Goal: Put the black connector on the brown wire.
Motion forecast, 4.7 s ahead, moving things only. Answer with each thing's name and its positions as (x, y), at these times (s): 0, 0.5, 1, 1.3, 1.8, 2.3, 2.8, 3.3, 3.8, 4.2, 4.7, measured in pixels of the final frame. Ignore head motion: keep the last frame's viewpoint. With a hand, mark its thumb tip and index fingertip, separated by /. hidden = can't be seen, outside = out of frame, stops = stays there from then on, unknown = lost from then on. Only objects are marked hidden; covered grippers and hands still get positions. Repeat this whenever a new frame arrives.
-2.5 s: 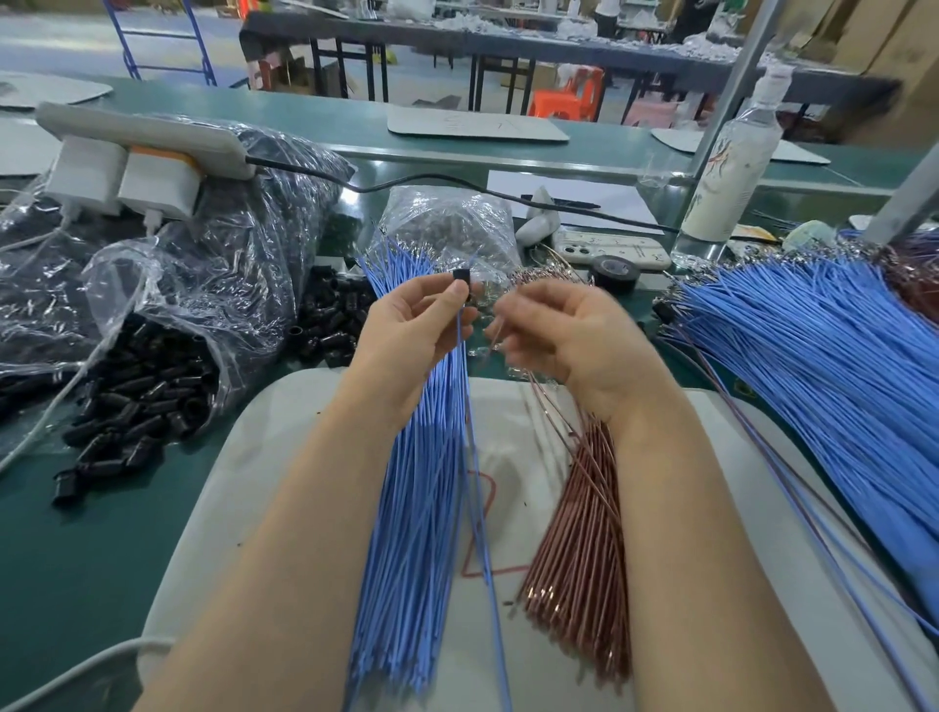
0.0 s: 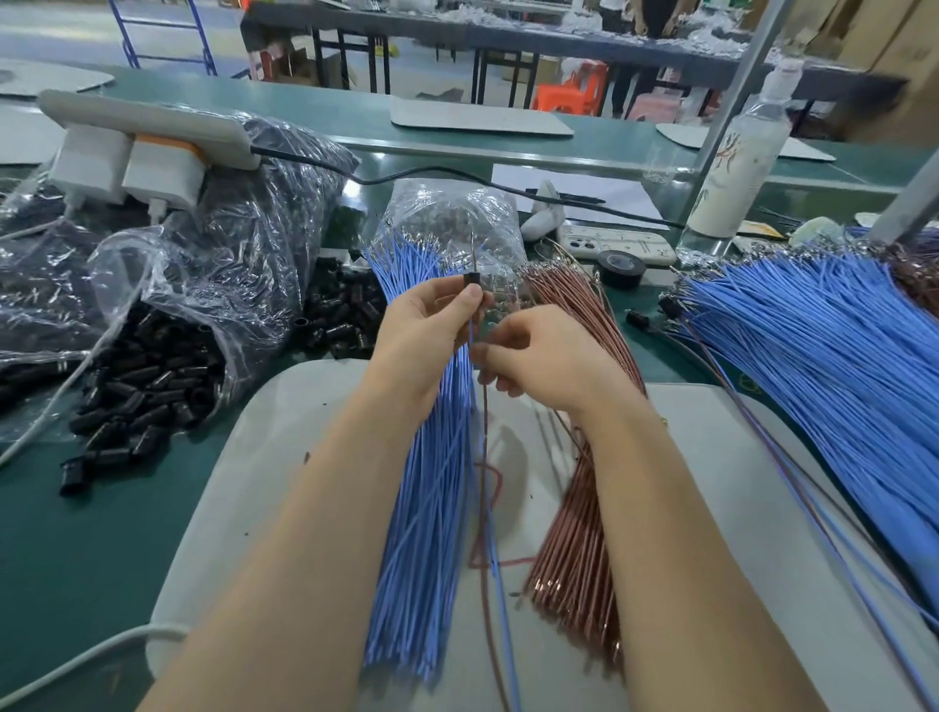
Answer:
black connector: hidden hidden (476, 283) (475, 280) (485, 281) (451, 271) (467, 291) (479, 296) (502, 301) (474, 271) (295, 245)
brown wire: (484, 514) (481, 513) (473, 514) (472, 512) (472, 511) (468, 511) (472, 519) (471, 518) (468, 520) (486, 513) (356, 278)
blue wire: hidden hidden (491, 514) (492, 512) (490, 511) (491, 511) (487, 519) (488, 518) (488, 520) (488, 505) (364, 440)
right hand: (468, 348)/(476, 367) (473, 328)/(475, 346) (472, 338)/(474, 350) (470, 342)/(468, 352) (471, 340)/(464, 348) (555, 316)/(526, 312) (487, 345)/(485, 325) (486, 331)/(483, 307) (492, 316)/(487, 335) (495, 313)/(495, 292) (484, 283)/(459, 307)

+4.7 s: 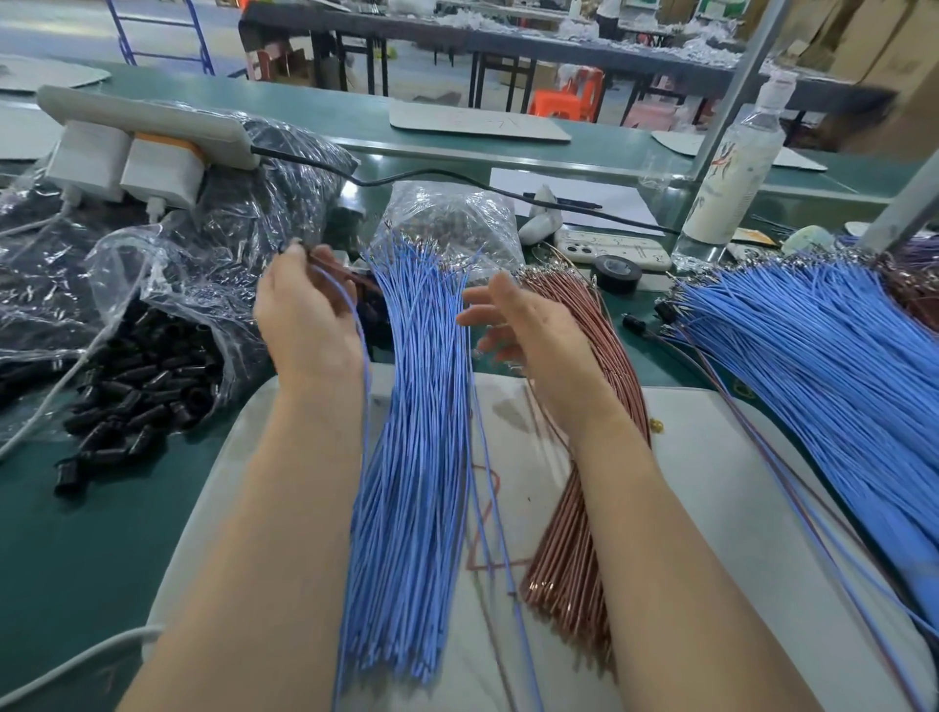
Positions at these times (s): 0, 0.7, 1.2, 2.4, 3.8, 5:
black connector: (296, 245) (470, 291) (477, 298) (493, 305) (467, 298) (495, 286)
brown wire: (357, 279) (427, 509) (432, 511) (426, 512) (430, 516) (437, 515)
left hand: (302, 248)/(306, 247) (464, 308)/(487, 285) (471, 309)/(498, 289) (501, 311)/(504, 305) (465, 310)/(481, 292) (493, 298)/(494, 275)
right hand: (485, 285)/(459, 309) (524, 290)/(517, 275) (505, 288)/(497, 275) (525, 283)/(519, 272) (521, 349)/(528, 343) (518, 278)/(512, 265)

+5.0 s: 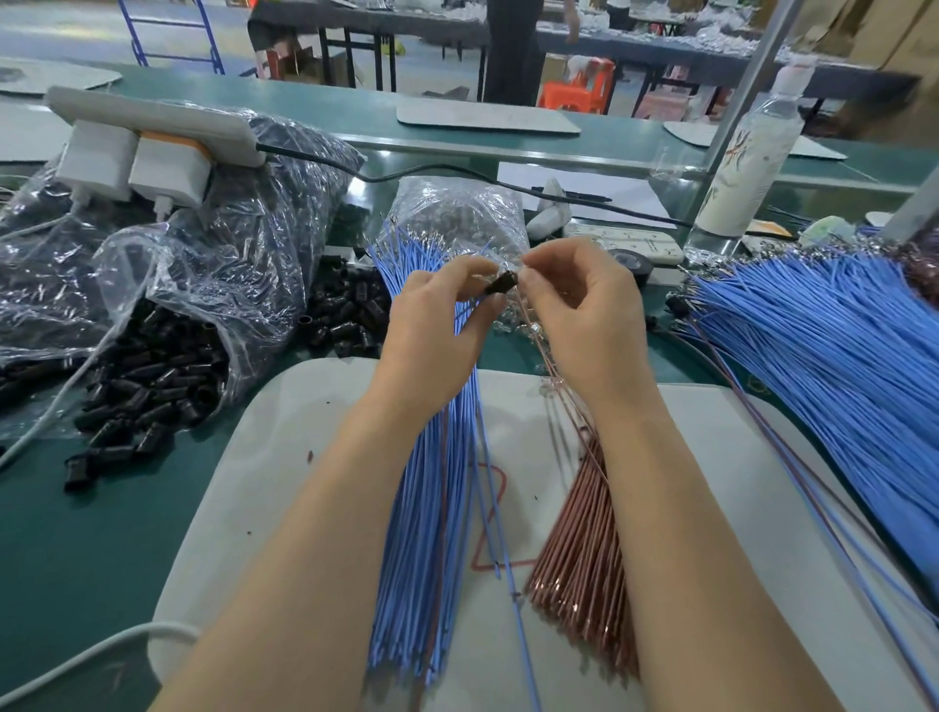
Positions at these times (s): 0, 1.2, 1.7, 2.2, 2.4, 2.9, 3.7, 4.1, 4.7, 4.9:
black connector: (502, 282) (499, 304) (477, 294) (484, 295) (487, 301) (498, 306) (492, 309) (493, 318) (480, 295) (481, 297)
left hand: (500, 294)/(501, 271) (498, 311)/(509, 295) (475, 306)/(488, 289) (479, 307)/(499, 289) (481, 306)/(500, 286) (497, 312)/(504, 305) (492, 312)/(499, 299) (489, 320)/(498, 309) (480, 300)/(483, 289) (481, 302)/(484, 289)
right hand: (525, 273)/(518, 260) (515, 295)/(507, 284) (518, 280)/(512, 272) (508, 291)/(499, 284) (510, 295)/(498, 286) (518, 288)/(514, 286) (548, 277)/(542, 295) (542, 290)/(540, 296) (560, 319)/(540, 303) (549, 317)/(529, 306)

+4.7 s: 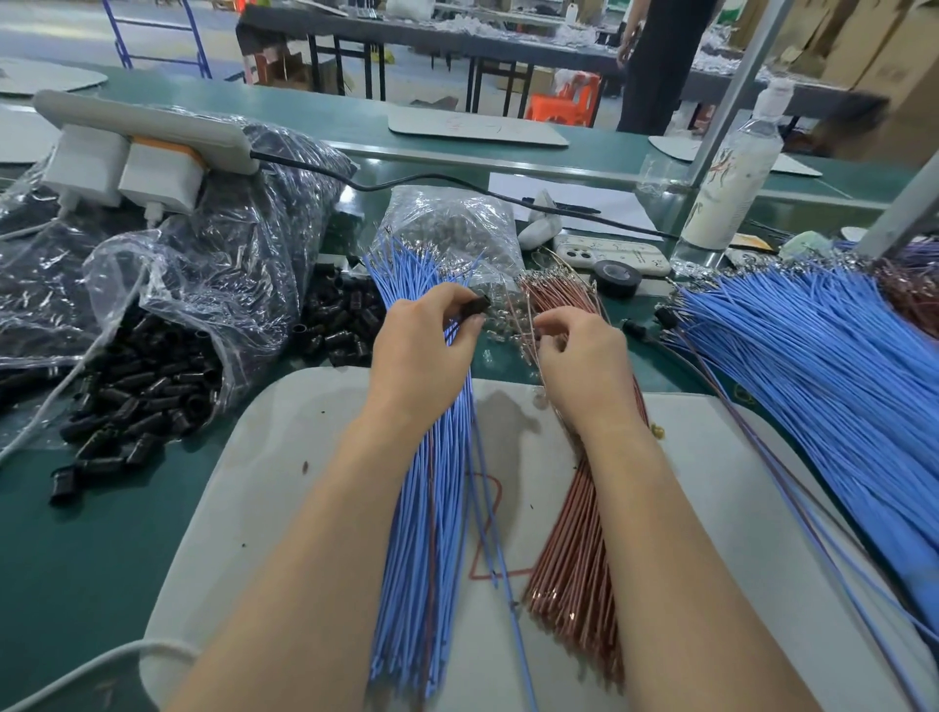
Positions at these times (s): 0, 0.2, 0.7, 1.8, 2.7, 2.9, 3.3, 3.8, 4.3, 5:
black connector: (475, 305) (476, 308) (479, 308) (486, 306) (503, 312) (499, 309) (492, 308) (471, 304) (484, 304) (498, 309)
left hand: (476, 311)/(478, 300) (477, 312)/(479, 299) (478, 314)/(481, 299) (480, 316)/(499, 297) (497, 323)/(510, 316) (494, 322)/(507, 315) (497, 315)/(498, 297) (469, 314)/(487, 296) (480, 318)/(500, 296) (493, 317)/(502, 305)
right hand: (553, 329)/(533, 313) (542, 327)/(522, 316) (536, 349)/(510, 332) (514, 292)/(505, 278) (521, 294)/(518, 295) (516, 292)/(512, 294) (513, 291)/(513, 290) (508, 296)/(511, 292) (515, 294)/(502, 282) (517, 295)/(516, 296)

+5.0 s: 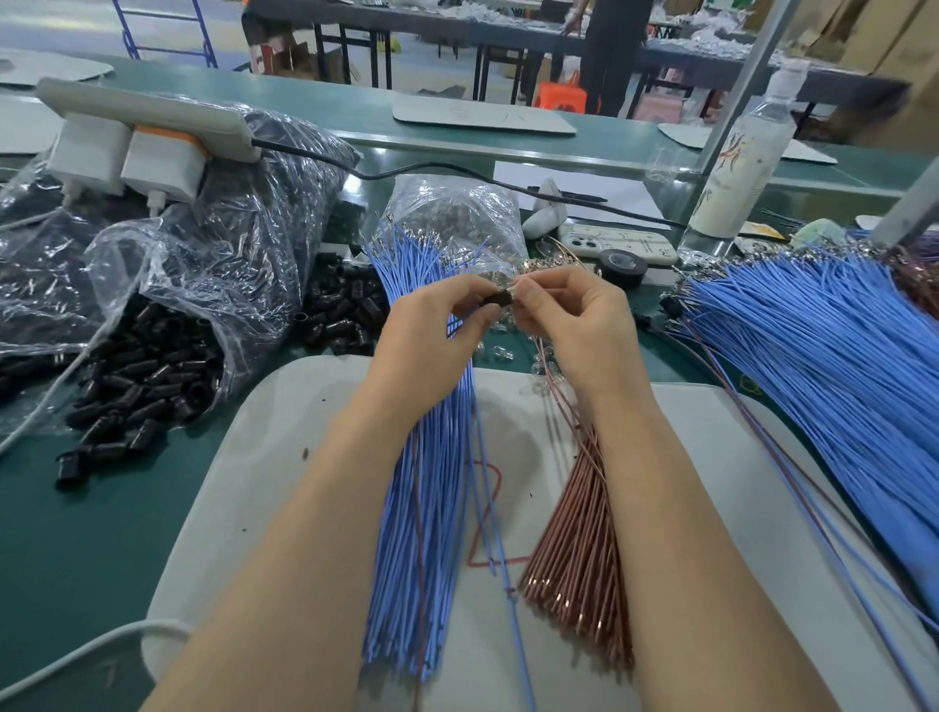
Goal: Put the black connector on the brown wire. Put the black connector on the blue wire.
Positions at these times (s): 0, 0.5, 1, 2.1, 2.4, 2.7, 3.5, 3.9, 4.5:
black connector: (499, 297) (495, 307) (495, 270) hidden hidden (642, 320) stops
brown wire: (417, 521) (417, 525) (427, 512) (790, 422) (833, 507) (833, 507) (833, 507) (833, 507) hidden
blue wire: hidden (360, 394) hidden (785, 400) (783, 467) stops
black connector: hidden hidden hidden hidden hidden hidden (460, 259) (424, 259) (467, 271)
blue wire: hidden hidden hidden hidden hidden hidden hidden (484, 432) (509, 401)
left hand: (494, 304)/(504, 293) (492, 314)/(501, 311) (496, 283)/(507, 264) (737, 337)/(699, 351) (597, 178)/(604, 191) (301, 224)/(306, 211) (437, 261)/(453, 235) (442, 265)/(431, 272) (477, 270)/(471, 275)
right hand: (518, 282)/(517, 283) (506, 297)/(506, 300) (523, 256)/(453, 284) (763, 410)/(777, 407) (595, 279)/(590, 287) (396, 314)/(379, 307) (461, 240)/(456, 245) (472, 324)/(499, 365) (527, 290)/(515, 303)

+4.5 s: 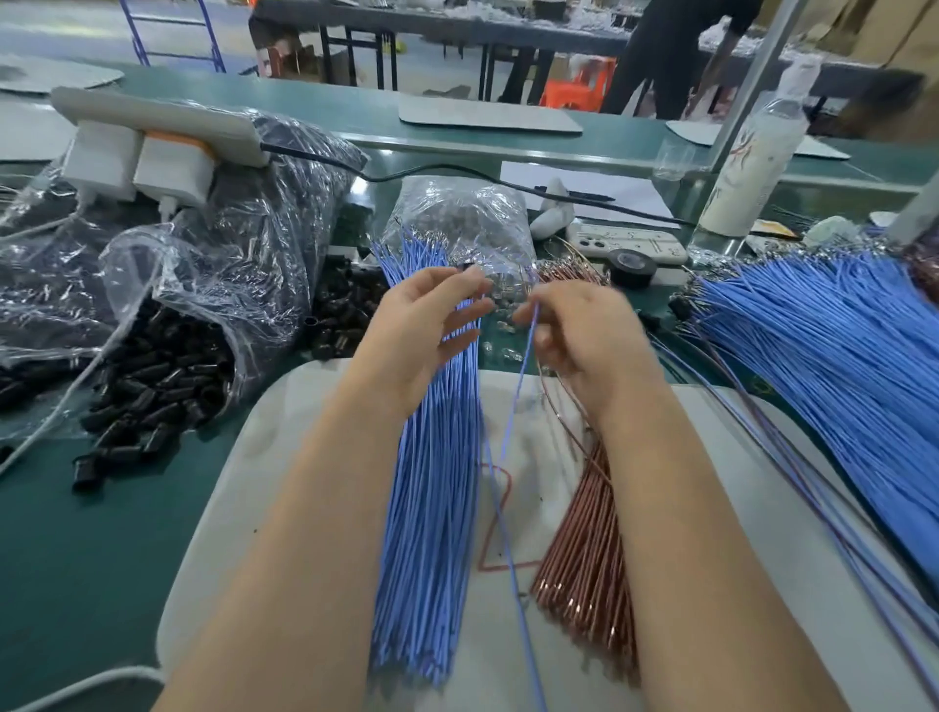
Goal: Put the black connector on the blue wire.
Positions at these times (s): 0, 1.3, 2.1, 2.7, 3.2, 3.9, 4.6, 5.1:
black connector: (472, 273) (506, 314) (493, 297) (482, 276) (491, 285) (494, 287) (509, 280) (452, 269)
blue wire: (515, 404) (630, 237) (642, 228) (621, 240) (611, 243) (560, 256) (553, 274) (567, 282)
left hand: (482, 272)/(476, 277) (518, 324)/(511, 321) (493, 306)/(508, 283) (488, 286)/(492, 255) (483, 277)/(493, 276) (483, 286)/(481, 283) (500, 286)/(494, 279) (446, 273)/(452, 268)
right hand: (533, 291)/(521, 305) (577, 268)/(582, 267) (559, 263)/(559, 265) (557, 283)/(555, 276) (533, 298)/(518, 288) (504, 282)/(500, 277) (522, 278)/(518, 290) (533, 290)/(541, 301)

